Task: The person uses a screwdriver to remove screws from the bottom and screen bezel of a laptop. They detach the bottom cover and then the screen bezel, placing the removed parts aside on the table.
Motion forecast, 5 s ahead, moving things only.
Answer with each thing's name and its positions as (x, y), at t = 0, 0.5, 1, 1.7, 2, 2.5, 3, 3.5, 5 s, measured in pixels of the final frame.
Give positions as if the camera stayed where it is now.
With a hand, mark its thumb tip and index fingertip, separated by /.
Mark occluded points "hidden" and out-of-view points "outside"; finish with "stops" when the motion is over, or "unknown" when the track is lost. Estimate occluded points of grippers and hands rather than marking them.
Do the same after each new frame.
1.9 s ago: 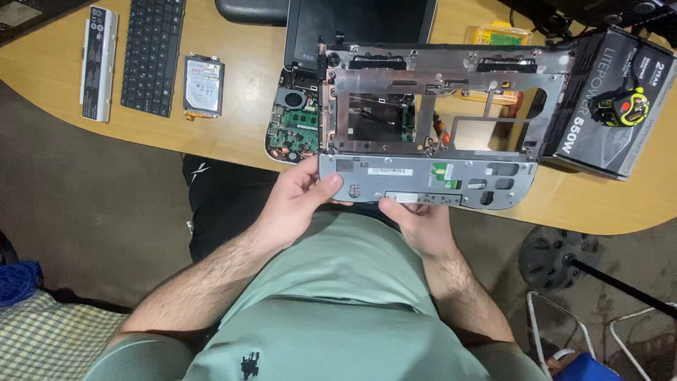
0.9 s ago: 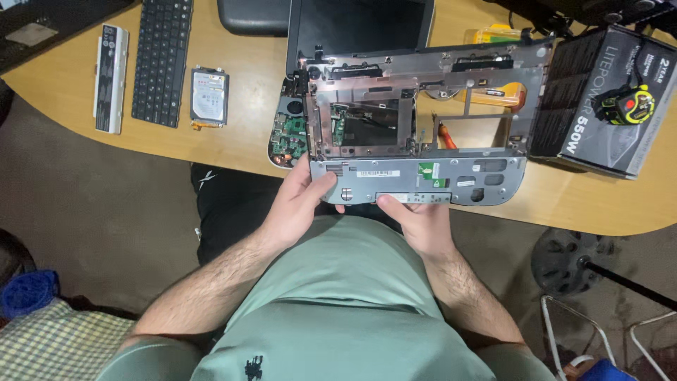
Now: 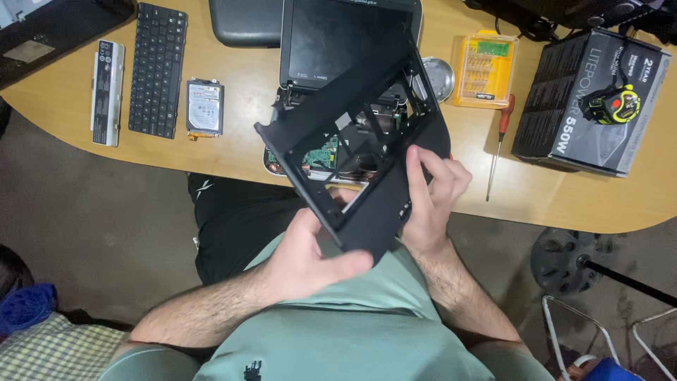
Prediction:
black laptop palmrest cover with metal underside: (362, 148) (367, 129) (359, 113) (342, 114) (327, 109) (386, 205) (387, 178) (381, 178) (336, 122)
left hand: (368, 268)/(368, 208) (309, 196)/(319, 189) (336, 195)/(335, 174) (336, 193)/(336, 183) (318, 189)/(318, 180) (331, 200)/(349, 183) (338, 193)/(354, 183) (348, 195)/(362, 181) (334, 190)/(340, 160)
right hand: (386, 177)/(410, 145) (416, 175)/(471, 119) (392, 185)/(429, 149) (370, 192)/(397, 154) (361, 181)/(415, 143) (402, 182)/(404, 149) (411, 180)/(383, 148) (408, 185)/(371, 156) (389, 200)/(383, 198)

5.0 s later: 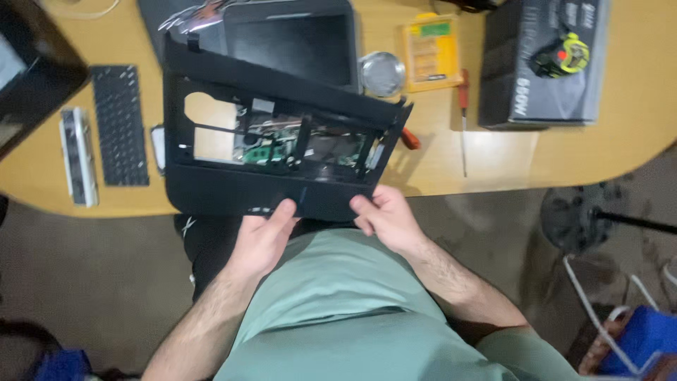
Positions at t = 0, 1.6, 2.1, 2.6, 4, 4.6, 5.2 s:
black laptop palmrest cover with metal underside: (280, 138) (396, 131) (401, 131) (402, 121) (538, 74) (541, 65) (541, 65)
black and yellow tape measure: (561, 57) outside hidden hidden hidden hidden hidden
small laptop with exposed motherboard: (294, 74) (294, 74) (294, 74) (294, 74) (294, 74) (294, 74) (281, 123)
left hand: (292, 203)/(291, 173) (372, 177)/(363, 155) (377, 176)/(370, 154) (376, 166)/(372, 150) (452, 222)/(451, 222) (373, 219)/(378, 216) (211, 192)/(216, 172)
right hand: (353, 200)/(348, 199) outside unknown

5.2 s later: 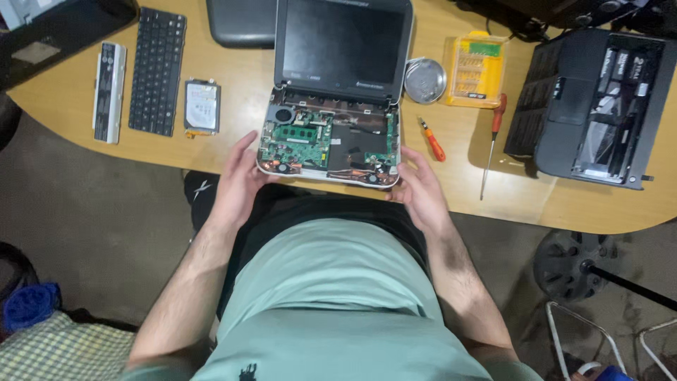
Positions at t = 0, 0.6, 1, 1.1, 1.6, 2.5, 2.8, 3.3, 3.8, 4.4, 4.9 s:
small laptop with exposed motherboard: (335, 98) (340, 101) (340, 98) (339, 100) (343, 101) (327, 149) (326, 152) (321, 131) (326, 125) (328, 126) (325, 115)
short orange screwdriver: (433, 141) (433, 141) (433, 141) (433, 141) (433, 141) (433, 141) (433, 141) (433, 141) (433, 141) (441, 128) (316, 112)
left hand: (249, 151)/(257, 134) (271, 164)/(272, 142) (268, 159)/(269, 134) (267, 143)/(269, 118) (280, 80)/(291, 77) (269, 136)/(276, 121) (271, 140)/(276, 123) (265, 122)/(265, 101) (275, 118)/(267, 93) (284, 123)/(272, 89) (289, 129)/(271, 92)
right hand: (400, 166)/(400, 149) (392, 178)/(398, 155) (391, 177)/(401, 149) (390, 179)/(403, 144) (393, 173)/(405, 138) (394, 198)/(398, 166) (388, 196)/(390, 164) (392, 178)/(395, 146) (404, 162)/(399, 140) (436, 134)/(440, 129) (304, 115)/(307, 107)

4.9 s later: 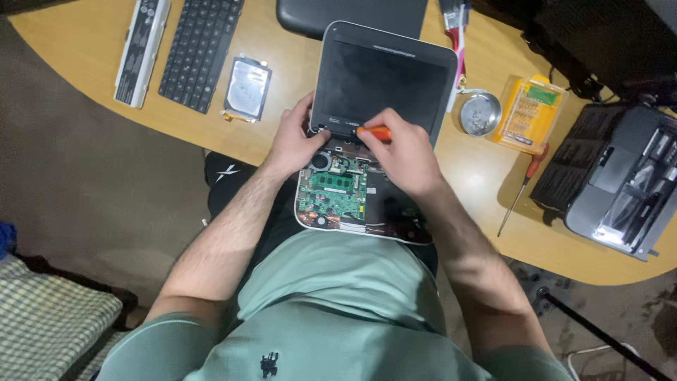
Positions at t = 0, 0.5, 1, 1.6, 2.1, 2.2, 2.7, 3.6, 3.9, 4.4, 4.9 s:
short orange screwdriver: (377, 133) (351, 124) (332, 127) hidden hidden hidden hidden (328, 123) (329, 124) (328, 124) (338, 126)
right hand: (364, 134)/(368, 127) (343, 126)/(347, 119) (323, 126)/(330, 124) (322, 123)/(325, 100) (325, 122)/(328, 102) (326, 123)/(323, 105) (327, 129)/(318, 108) (326, 127)/(321, 104) (330, 125)/(321, 108) (324, 131)/(321, 107) (333, 128)/(329, 108)

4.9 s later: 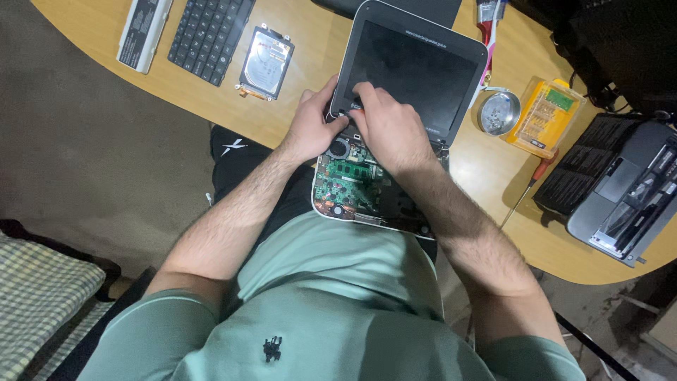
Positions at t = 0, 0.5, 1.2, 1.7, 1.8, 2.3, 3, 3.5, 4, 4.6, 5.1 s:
short orange screwdriver: (364, 114) (373, 117) (361, 113) (357, 108) (356, 107) (378, 108) (397, 113) (420, 129) (415, 159) (501, 156) (499, 151)
small black hinge cover: hidden hidden hidden hidden hidden hidden (331, 113) (379, 124) (365, 114) (350, 104) (319, 98)
left hand: (350, 123)/(337, 76) (347, 124)/(338, 75) (345, 118)/(340, 72) (344, 119)/(338, 73) (344, 119)/(338, 73) (343, 121)/(337, 70) (349, 114)/(350, 108) (369, 128)/(374, 125) (394, 149)/(399, 146) (343, 99)/(349, 93) (314, 92)/(316, 86)
right hand: (357, 115)/(354, 93) (369, 122)/(366, 95) (358, 118)/(357, 97) (352, 110)/(351, 83) (361, 109)/(345, 83) (371, 112)/(369, 86) (381, 118)/(389, 94) (405, 144)/(403, 119) (410, 158)/(415, 155) (486, 147)/(491, 144) (488, 143)/(491, 144)

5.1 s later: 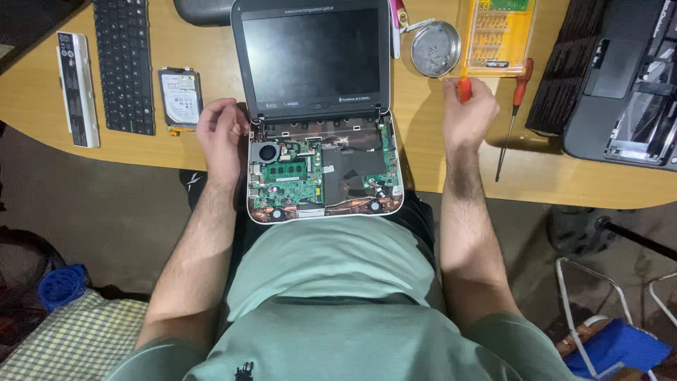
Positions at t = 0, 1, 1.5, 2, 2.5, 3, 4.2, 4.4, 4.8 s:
short orange screwdriver: (464, 89) (413, 106) (404, 111) (395, 109) (397, 110) (393, 112) (375, 107) hidden hidden
left hand: (233, 108)/(234, 101) (257, 109)/(242, 74) (270, 121)/(241, 72) stops
right hand: (449, 85)/(452, 84) (396, 105)/(393, 101) (388, 112)/(403, 89) (383, 112)/(389, 95) (385, 112)/(391, 96) (383, 114)/(388, 95) (378, 110)/(366, 87) (370, 96)/(385, 93) (368, 102)/(382, 87)

